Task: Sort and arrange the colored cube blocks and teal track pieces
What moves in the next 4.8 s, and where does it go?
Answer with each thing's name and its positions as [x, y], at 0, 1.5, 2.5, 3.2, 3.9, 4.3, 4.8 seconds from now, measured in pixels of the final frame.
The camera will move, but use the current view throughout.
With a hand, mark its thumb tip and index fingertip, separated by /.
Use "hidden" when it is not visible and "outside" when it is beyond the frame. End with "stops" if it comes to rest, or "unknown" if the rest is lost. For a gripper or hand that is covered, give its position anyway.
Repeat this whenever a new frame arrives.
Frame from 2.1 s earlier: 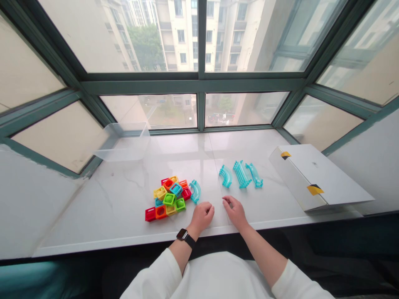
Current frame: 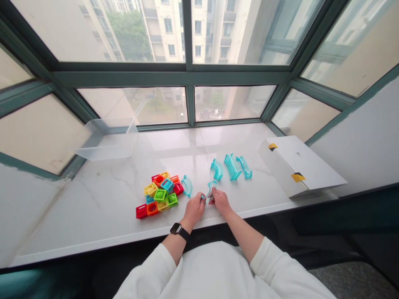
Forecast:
teal curved track piece: [211, 189] [202, 187] [219, 165] stops
right hand: [212, 187]/[209, 197] [207, 199]/[203, 194] [224, 174]/[220, 171] stops

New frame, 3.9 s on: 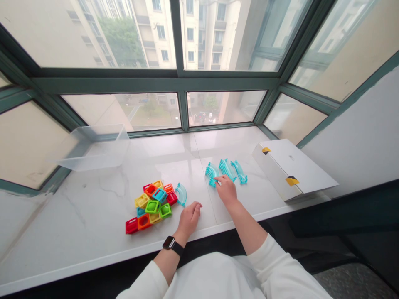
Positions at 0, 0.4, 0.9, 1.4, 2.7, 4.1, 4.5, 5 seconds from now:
teal curved track piece: [182, 194] [182, 194] [182, 194] [182, 194] [197, 193] [203, 200] [202, 202] [198, 196]
left hand: [199, 206]/[202, 209] [199, 206]/[202, 210] [199, 206]/[203, 212] [199, 206]/[203, 213] [198, 207]/[196, 221] [203, 208]/[200, 216] [200, 206]/[200, 215] [192, 202]/[195, 203]
right hand: [217, 182]/[213, 179] [217, 182]/[213, 179] [218, 183]/[213, 178] [218, 183]/[214, 179] [201, 200]/[202, 201] [206, 196]/[208, 203] [204, 199]/[206, 200] [198, 214]/[196, 204]

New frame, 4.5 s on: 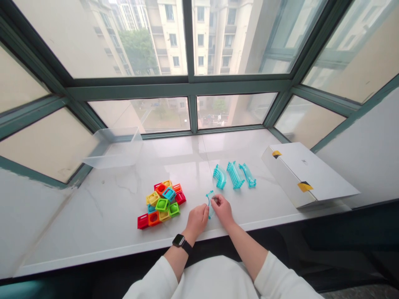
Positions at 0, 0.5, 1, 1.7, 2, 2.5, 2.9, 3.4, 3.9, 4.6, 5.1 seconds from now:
teal curved track piece: [209, 203] [206, 197] [203, 195] [217, 176] [222, 167] [221, 170] stops
left hand: [207, 207]/[207, 216] [200, 203]/[203, 203] [201, 203]/[203, 199] [204, 204]/[206, 202] [205, 205]/[208, 205] [205, 204]/[208, 208] stops
right hand: [212, 200]/[213, 201] [205, 214]/[203, 204] [208, 209]/[204, 204] [222, 190]/[219, 187] [228, 180]/[224, 177] [226, 180]/[221, 179] stops

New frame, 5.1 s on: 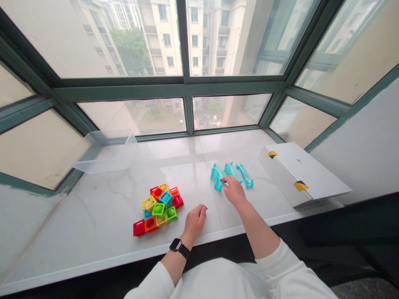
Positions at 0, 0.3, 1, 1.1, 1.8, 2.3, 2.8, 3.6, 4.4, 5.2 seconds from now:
cluster of colored cube blocks: [158, 210] [158, 210] [158, 210] [158, 210] [158, 210] [158, 210] [161, 209] [188, 209] stops
blue cube block: [166, 199] [166, 199] [166, 199] [166, 199] [166, 199] [166, 199] [167, 199] [195, 202] [194, 203] [210, 198]
orange cube block: [157, 193] [157, 193] [157, 193] [157, 193] [157, 193] [157, 193] [157, 194] [188, 196] stops
left hand: [204, 208]/[207, 212] [204, 208]/[208, 212] [204, 208]/[208, 212] [204, 208]/[208, 212] [207, 210]/[205, 221] [187, 209]/[189, 204] [156, 201]/[154, 192] [184, 203]/[184, 193] [182, 206]/[184, 195] [183, 206]/[186, 199]
right hand: [225, 184]/[220, 182] [225, 184]/[220, 182] [226, 184]/[221, 181] [226, 185]/[221, 181] [215, 210]/[211, 211] [215, 210]/[212, 211] [215, 210]/[212, 211] [215, 210]/[211, 207] [212, 209]/[207, 201] [214, 203]/[216, 202]

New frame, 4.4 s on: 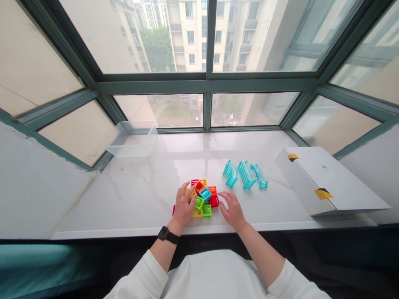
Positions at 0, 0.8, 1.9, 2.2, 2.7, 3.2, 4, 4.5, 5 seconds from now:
blue cube block: [205, 194] [221, 192] [209, 200] [215, 201] [257, 200] [263, 197] [251, 196] stops
left hand: [194, 195]/[196, 185] [195, 195]/[198, 189] [204, 202]/[208, 193] [211, 200]/[215, 194] [197, 193]/[196, 183] [193, 194]/[193, 186] stops
right hand: [222, 202]/[217, 194] [225, 196]/[227, 196] [214, 211]/[213, 193] [218, 207]/[215, 193] [253, 205]/[259, 193] [259, 201]/[265, 192] [248, 200]/[253, 190] [249, 200]/[253, 190] [252, 201]/[259, 191]

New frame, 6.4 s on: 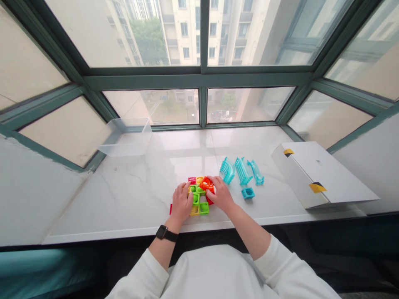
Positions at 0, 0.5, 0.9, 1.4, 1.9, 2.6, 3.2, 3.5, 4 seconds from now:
orange cube block: [208, 184] [225, 191] [219, 194] [206, 194] [205, 198] [216, 202] [260, 200] [257, 205] [253, 206]
left hand: [190, 192]/[190, 182] [185, 192]/[186, 182] [183, 193]/[182, 183] [206, 197]/[203, 184] [205, 201]/[207, 191] [212, 200]/[214, 192] [194, 192]/[194, 188] [181, 192]/[181, 188] [180, 193]/[180, 189]
right hand: [209, 190]/[206, 177] [228, 197]/[228, 185] [221, 200]/[222, 187] [211, 202]/[210, 188] [215, 203]/[210, 190] [215, 211]/[216, 191] [256, 205]/[262, 192] [254, 210]/[258, 198] [251, 212]/[254, 200]

